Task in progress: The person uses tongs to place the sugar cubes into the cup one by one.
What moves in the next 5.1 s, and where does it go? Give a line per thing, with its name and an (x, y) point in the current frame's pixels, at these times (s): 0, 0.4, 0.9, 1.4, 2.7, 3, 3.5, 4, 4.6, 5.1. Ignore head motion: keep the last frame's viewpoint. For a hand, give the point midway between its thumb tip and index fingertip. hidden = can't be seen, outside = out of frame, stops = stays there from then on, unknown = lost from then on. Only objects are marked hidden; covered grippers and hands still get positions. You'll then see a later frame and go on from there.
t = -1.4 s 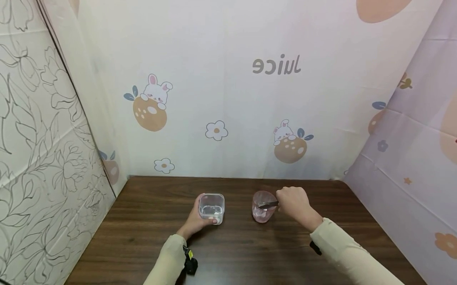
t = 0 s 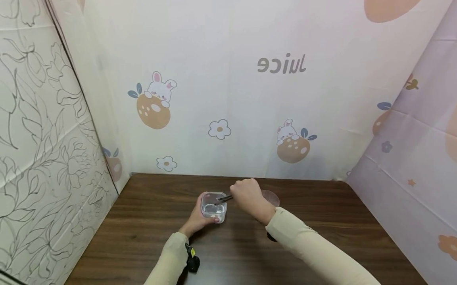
metal tongs: (226, 199) (223, 205) (222, 208) (221, 208) (242, 190) (257, 187) (277, 193) (279, 202) (279, 200) (271, 191)
white sugar cube: hidden hidden hidden hidden (230, 196) (245, 193) (264, 199) (267, 206) stops
right hand: (245, 199) (239, 204) (237, 201) (234, 200) (262, 192) (279, 187) (298, 196) (298, 204) (297, 202) (293, 191)

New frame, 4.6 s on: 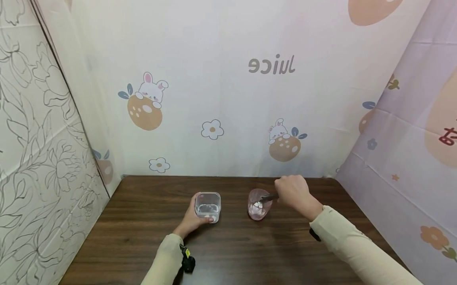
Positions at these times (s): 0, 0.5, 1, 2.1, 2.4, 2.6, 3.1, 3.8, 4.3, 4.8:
metal tongs: (271, 198) (264, 189) (245, 190) (218, 206) (217, 208) (216, 209) (218, 207) (224, 197) (244, 189) (269, 190)
white sugar cube: hidden hidden hidden hidden hidden hidden hidden (214, 202) (234, 195) (257, 195)
right hand: (289, 199) (285, 188) (266, 190) (231, 204) (229, 204) (228, 204) (231, 202) (240, 199) (266, 189) (289, 192)

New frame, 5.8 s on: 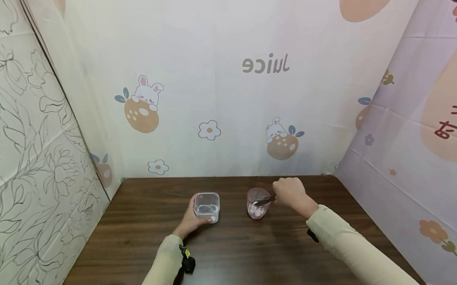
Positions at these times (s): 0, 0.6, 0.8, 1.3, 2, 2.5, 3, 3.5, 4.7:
metal tongs: (268, 200) (260, 186) (252, 186) (230, 194) (217, 205) (215, 209) hidden hidden (247, 185)
white sugar cube: (214, 218) (214, 218) (214, 218) (214, 218) (214, 218) hidden hidden hidden (237, 191)
right hand: (287, 198) (280, 187) (272, 187) (248, 194) (230, 199) (224, 201) (220, 202) (223, 202) (266, 186)

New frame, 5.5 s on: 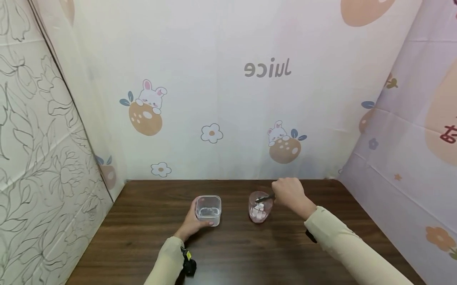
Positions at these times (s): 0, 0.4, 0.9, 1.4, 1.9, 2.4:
metal tongs: (267, 198) (267, 200) (272, 195) (262, 218) (256, 233) (253, 240)
right hand: (285, 201) (286, 200) (287, 199) (276, 220) (270, 235) (267, 242)

